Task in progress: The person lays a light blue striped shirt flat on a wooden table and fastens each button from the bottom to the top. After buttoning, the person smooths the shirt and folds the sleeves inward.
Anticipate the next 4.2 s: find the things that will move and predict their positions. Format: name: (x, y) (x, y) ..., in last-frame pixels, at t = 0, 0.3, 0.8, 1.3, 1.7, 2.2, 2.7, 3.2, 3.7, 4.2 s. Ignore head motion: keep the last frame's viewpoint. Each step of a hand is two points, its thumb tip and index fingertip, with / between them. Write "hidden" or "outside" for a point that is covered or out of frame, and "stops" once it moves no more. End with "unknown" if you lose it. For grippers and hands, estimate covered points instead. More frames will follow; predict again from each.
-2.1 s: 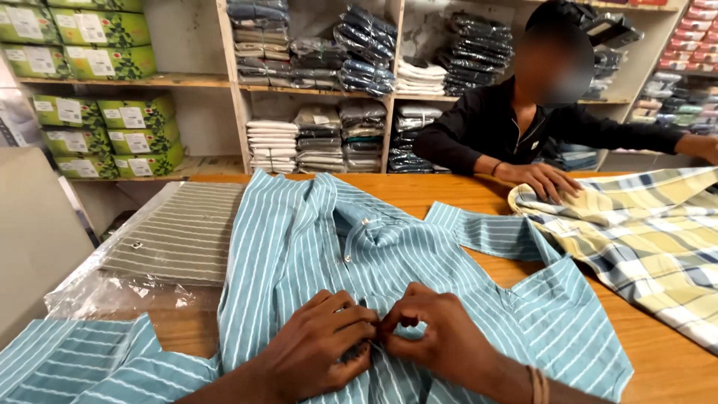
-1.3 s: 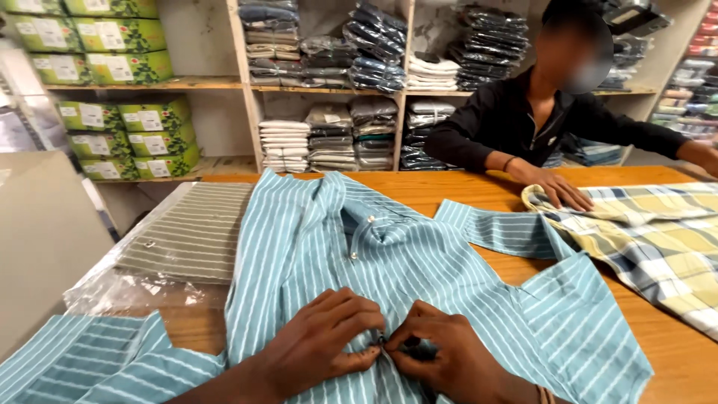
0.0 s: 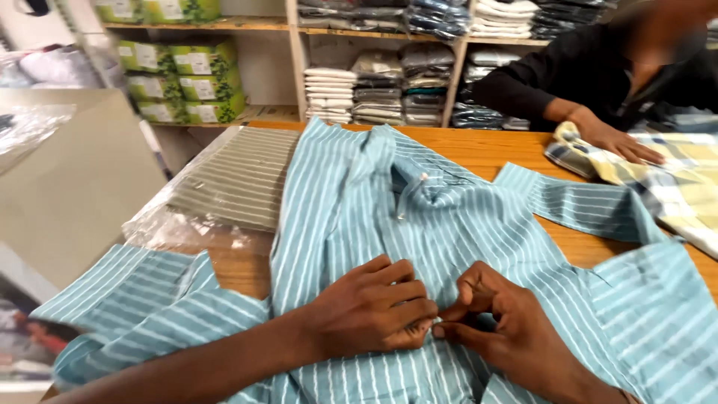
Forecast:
light blue striped shirt: (429, 264) (432, 267) (433, 266) (428, 269) (432, 269) (434, 269) (433, 266) (438, 272) (441, 276) (441, 280)
left hand: (423, 334)/(428, 316) (430, 338)/(427, 321) (425, 332)/(422, 317) (423, 341)/(421, 316) (420, 335)/(419, 319) (423, 331)/(422, 314) (421, 333)/(415, 315) (430, 333)/(423, 310) (433, 336)/(429, 310) (425, 327)/(438, 293)
right hand: (445, 327)/(463, 301) (447, 326)/(471, 297) (448, 328)/(453, 302) (458, 345)/(442, 313) (449, 324)/(444, 303) (445, 331)/(440, 313) (448, 334)/(440, 318) (458, 338)/(450, 329) outside/(502, 402) (449, 372)/(451, 367)

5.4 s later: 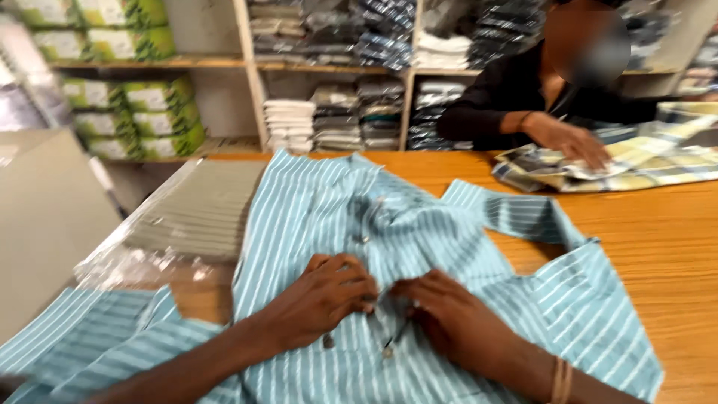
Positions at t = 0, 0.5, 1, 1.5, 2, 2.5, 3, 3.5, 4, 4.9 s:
left hand: (369, 310)/(371, 298) (361, 300)/(371, 284) (357, 292)/(362, 282) (360, 292)/(361, 285) (359, 295)/(356, 285) (357, 294)/(359, 286) (359, 295)/(360, 288) (361, 293)/(366, 277) (356, 295)/(373, 274) (354, 291)/(364, 281)
right hand: (421, 326)/(393, 303) (409, 304)/(386, 284) (385, 296)/(377, 287) (380, 291)/(381, 284) (376, 289)/(379, 284) (377, 290)/(377, 281) (380, 275)/(385, 271) (378, 275)/(383, 273) (381, 276)/(380, 268) (377, 290)/(380, 258)

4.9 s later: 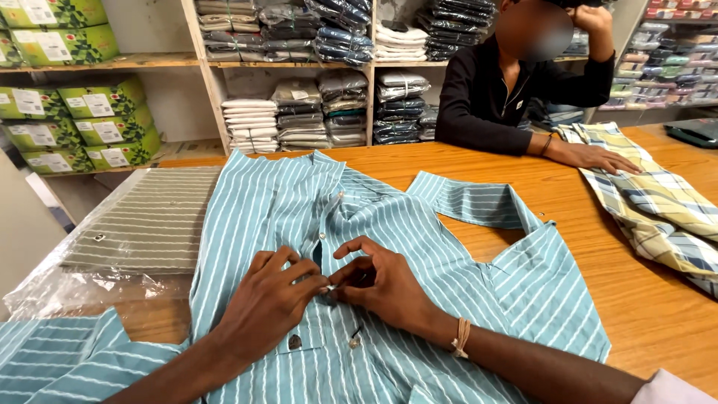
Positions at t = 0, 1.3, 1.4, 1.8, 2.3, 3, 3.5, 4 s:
right hand: (338, 292)/(339, 259) (343, 298)/(335, 271) (343, 297)/(337, 269) (338, 297)/(335, 266) (341, 293)/(340, 270) (342, 288)/(333, 274) (345, 280)/(342, 262) (343, 284)/(340, 261)

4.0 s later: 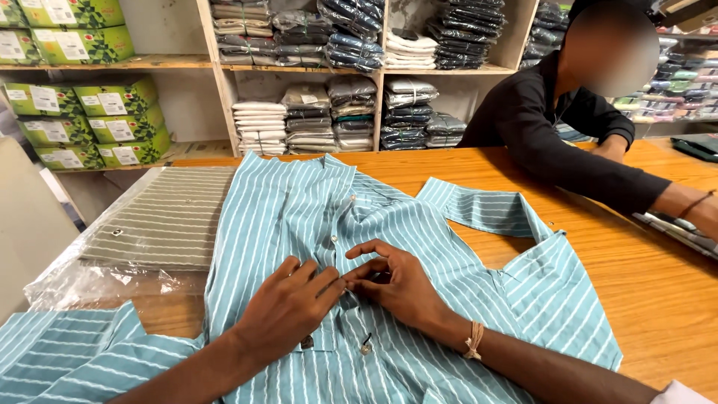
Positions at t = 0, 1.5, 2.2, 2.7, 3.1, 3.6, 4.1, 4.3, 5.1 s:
left hand: (320, 298)/(335, 281) (322, 301)/(332, 281) (333, 300)/(337, 283) (331, 302)/(332, 287) (336, 302)/(333, 290) (326, 302)/(346, 282) (321, 303)/(349, 286) (321, 308)/(347, 290) (297, 340)/(345, 289)
right hand: (353, 283)/(350, 260) (354, 289)/(349, 258) (355, 285)/(360, 251) (353, 290)/(362, 247) (354, 289)/(365, 247) (357, 280)/(365, 246) (357, 287)/(363, 262) (356, 285)/(360, 264) (364, 294)/(371, 268)

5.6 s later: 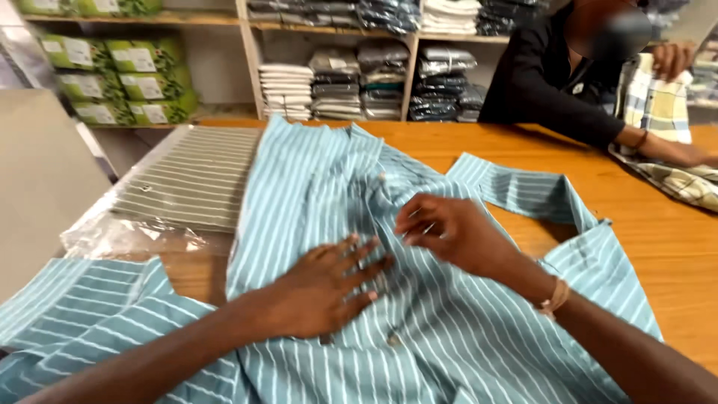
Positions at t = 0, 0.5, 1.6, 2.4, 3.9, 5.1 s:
light blue striped shirt: (386, 299) (395, 281) (371, 266) (385, 259) stops
left hand: (368, 289)/(380, 241) (388, 227)/(390, 200) (355, 168)/(334, 162) (352, 212)/(356, 205) (332, 205)/(349, 198) (348, 205)/(353, 194)
right hand: (401, 252)/(390, 227) (407, 214)/(400, 205) (381, 191)/(379, 154) (358, 199)/(362, 193) (362, 210)/(368, 203) (369, 198)/(366, 191)

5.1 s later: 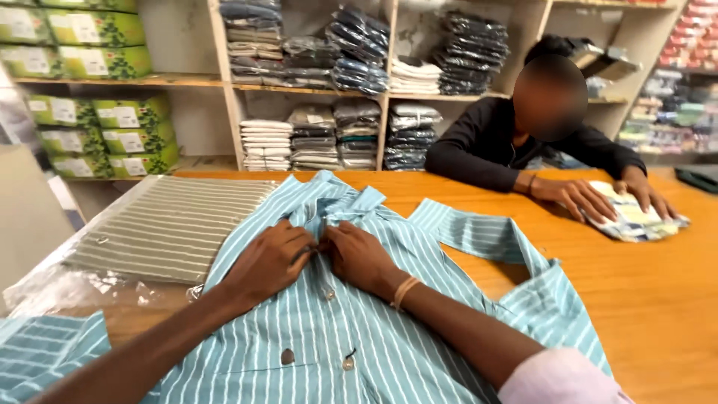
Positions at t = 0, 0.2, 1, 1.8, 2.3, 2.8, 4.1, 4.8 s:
right hand: (328, 249)/(325, 242) (329, 251)/(326, 243) (330, 254)/(325, 249) (332, 257)/(322, 242) (330, 262)/(324, 241) (331, 264)/(325, 243) (333, 257)/(321, 224) (331, 256)/(325, 238)

